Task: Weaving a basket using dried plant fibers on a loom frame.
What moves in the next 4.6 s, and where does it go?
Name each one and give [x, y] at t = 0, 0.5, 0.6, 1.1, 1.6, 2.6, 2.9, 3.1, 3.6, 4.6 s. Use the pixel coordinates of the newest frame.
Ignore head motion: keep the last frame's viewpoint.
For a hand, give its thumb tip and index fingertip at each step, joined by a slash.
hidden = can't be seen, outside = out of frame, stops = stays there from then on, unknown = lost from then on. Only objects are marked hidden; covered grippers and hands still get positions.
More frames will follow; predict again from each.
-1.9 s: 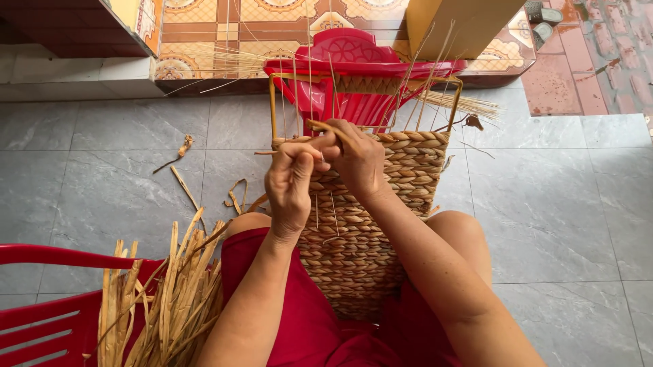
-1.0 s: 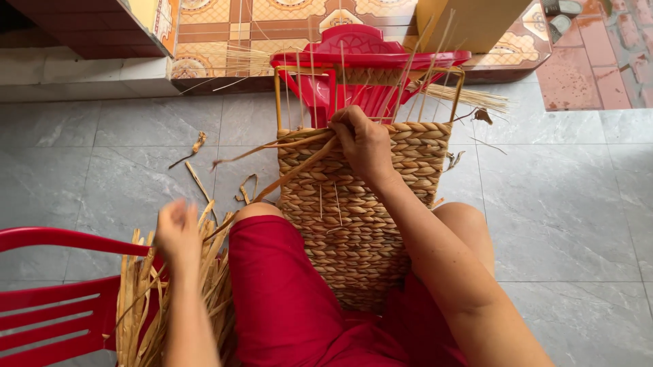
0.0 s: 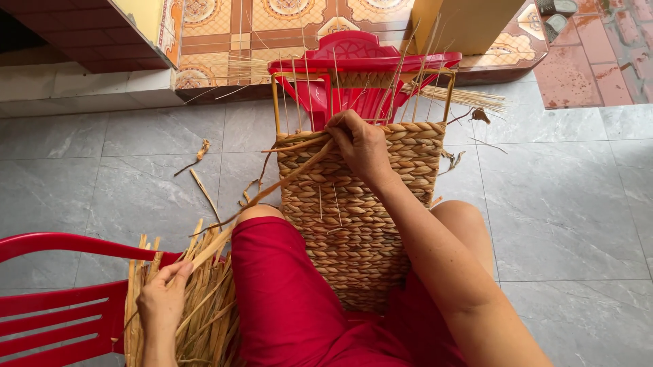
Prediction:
woven basket panel on metal frame: [359, 194] [359, 195] [359, 195] [356, 191] [354, 188] [356, 186] [354, 187] [354, 186] [355, 186] [347, 181]
wide dried fiber strand: [199, 255] [146, 277] [113, 250] [280, 135] [253, 156] [254, 155] [252, 145] [246, 145] [236, 149] [221, 106]
thin dried fiber strand with dark tip: [286, 180] [286, 182] [286, 182] [309, 162] [320, 149] [319, 149] [302, 167] [318, 153] [311, 148] [297, 140]
left hand: [187, 263]/[182, 261] [138, 281]/[147, 268] [110, 258]/[123, 243] [302, 136]/[310, 111] [322, 135]/[322, 125] [331, 133]/[326, 124] [327, 131]/[323, 124] [326, 135]/[316, 119] [313, 130]/[309, 119] [241, 98]/[251, 66]
right hand: [330, 128]/[332, 125] [330, 129]/[333, 126] [330, 129]/[332, 127] [334, 129]/[335, 124] [336, 137]/[338, 133] [336, 140]/[337, 135] [331, 132]/[332, 126] [327, 114]/[329, 111] [319, 124]/[319, 112] [314, 111]/[317, 111]

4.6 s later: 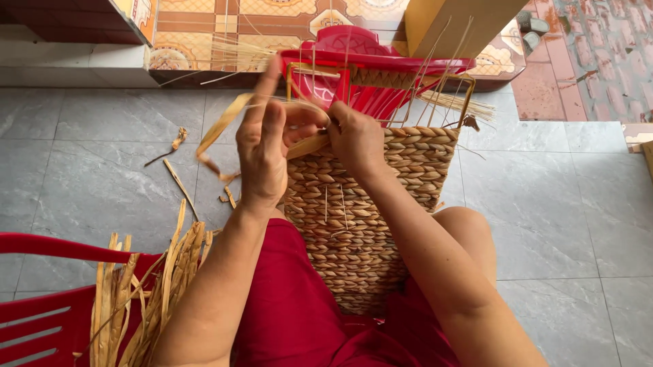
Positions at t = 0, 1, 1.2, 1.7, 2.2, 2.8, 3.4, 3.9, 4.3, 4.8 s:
wide dried fiber strand: [237, 106] hidden hidden [275, 66] [264, 91] [258, 95] [241, 136] [278, 130] [253, 103] [250, 89]
thin dried fiber strand with dark tip: [306, 147] hidden hidden hidden [293, 157] [289, 169] [301, 150] [297, 160] [294, 168] [291, 178]
left hand: [279, 104]/[289, 68] [304, 132]/[307, 123] [307, 135]/[295, 122] [313, 112]/[312, 115] [295, 117]/[298, 120] [291, 121]/[289, 98] [305, 153]/[286, 130] [282, 137]/[281, 129] [301, 123]/[292, 125] [290, 107]/[301, 112]
right hand: [327, 117]/[330, 118] [339, 113]/[337, 107] [313, 131]/[315, 119] [324, 118]/[332, 106] [320, 119]/[321, 110] [319, 131]/[323, 130] [311, 127]/[310, 115] [320, 108]/[318, 103] [304, 118]/[307, 112] [308, 113]/[307, 108]

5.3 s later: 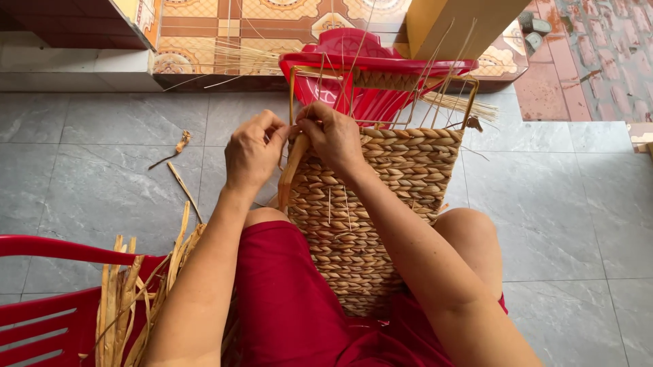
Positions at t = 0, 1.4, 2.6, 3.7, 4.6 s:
woven basket panel on metal frame: [370, 198] [376, 211] [368, 214] [376, 205] [374, 207]
wide dried fiber strand: [290, 168] [301, 176] [303, 193] [185, 135] [361, 109]
thin dried fiber strand with dark tip: hidden hidden [283, 164] hidden [298, 184]
left hand: [291, 128]/[280, 128] [286, 150]/[284, 156] [282, 169]/[279, 149] [292, 167]/[277, 174] [264, 126]/[277, 127]
right hand: [301, 121]/[302, 116] [481, 268]/[492, 270] [329, 139]/[326, 138] [301, 148]/[308, 143] [316, 143]/[311, 138]

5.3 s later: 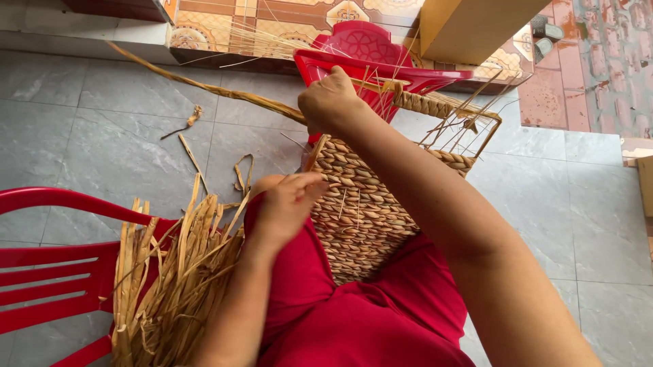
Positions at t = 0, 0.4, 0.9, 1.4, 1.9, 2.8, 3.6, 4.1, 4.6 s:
woven basket panel on metal frame: [375, 187] [377, 179] [381, 178] [386, 186] [378, 187] [356, 170] [369, 172] [377, 170] [374, 168]
wide dried fiber strand: [225, 93] [278, 94] [267, 91] [294, 106] [286, 99] [245, 74] [256, 81] [256, 117] [249, 140]
thin dried fiber strand with dark tip: [314, 153] [308, 134] [263, 135] [332, 124] [332, 111] [346, 122] [413, 151] [338, 192] [335, 164]
left hand: [317, 181]/[313, 175] [316, 141]/[316, 130] [317, 128]/[318, 123] [321, 125]/[329, 120] [312, 118]/[324, 119] [276, 88]/[288, 88] [291, 92]/[291, 92] [299, 113]/[301, 93] [309, 101]/[309, 96]
right hand: [308, 135]/[323, 120] [306, 100]/[316, 98] [297, 96]/[311, 91] [342, 130]/[341, 116] [334, 127]/[343, 110] [352, 140]/[341, 131] [429, 156]/[413, 147] [360, 226]/[346, 218] [326, 100]/[319, 88]

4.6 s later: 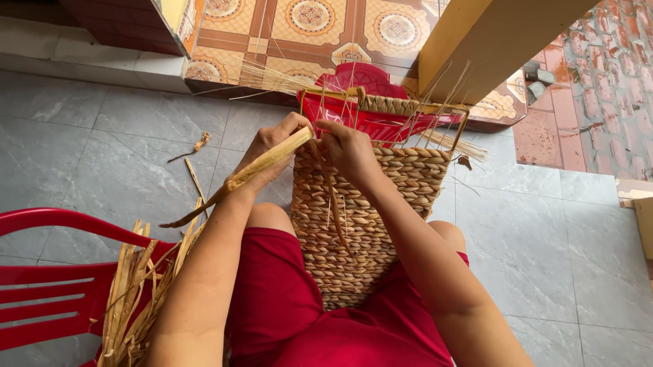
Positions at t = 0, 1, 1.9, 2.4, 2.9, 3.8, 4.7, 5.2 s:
wide dried fiber strand: [250, 169] [371, 151] [405, 168] [369, 144] [358, 172] [383, 113] [384, 151] [415, 169]
thin dried fiber strand with dark tip: [331, 194] [323, 194] [344, 133] [362, 189] [365, 144] [359, 169] [362, 186] [377, 155]
left hand: [308, 136]/[308, 131] [316, 121]/[322, 118] [326, 124]/[327, 123] [326, 132]/[332, 132] [326, 130]/[323, 116] [332, 122]/[332, 125] [333, 124]/[329, 119] [351, 137]/[351, 132]
right hand: [324, 135]/[318, 123] [383, 161]/[395, 159] [332, 129]/[333, 126] [373, 143]/[378, 129] [369, 156]/[378, 154] [365, 120]/[361, 116] [394, 156]/[406, 156] [377, 149]/[378, 148]

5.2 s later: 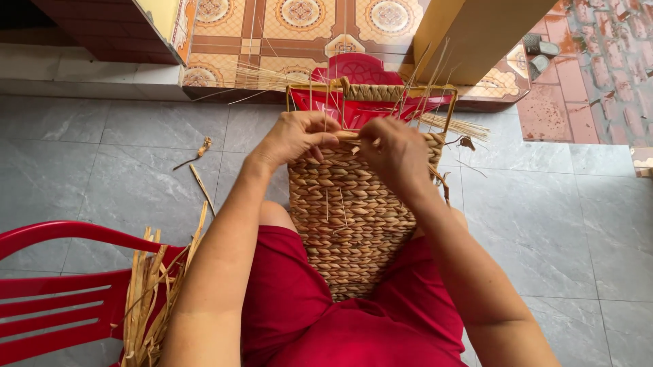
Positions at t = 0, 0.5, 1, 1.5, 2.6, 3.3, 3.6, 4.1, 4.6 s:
wide dried fiber strand: [403, 158] [414, 169] [410, 194] [373, 182] [372, 170] stops
thin dried fiber strand with dark tip: [363, 148] [376, 114] [365, 167] [364, 96] [422, 148] stops
bundle of dried fiber strips: [156, 296] [156, 296] [156, 296] [156, 296] [156, 296] [156, 296] [191, 309] [172, 305] [177, 308]
left hand: [335, 132]/[335, 128] [329, 134]/[328, 129] [340, 129]/[338, 128] [338, 137]/[339, 134] [231, 175]/[226, 160] [160, 307]/[156, 310] [228, 294]/[201, 273] [159, 303]/[156, 301] [160, 295]/[140, 289]
right hand: [361, 142]/[361, 141] [343, 137]/[346, 124] [348, 146]/[346, 139] [365, 126]/[389, 87] [402, 144]/[400, 138] stops

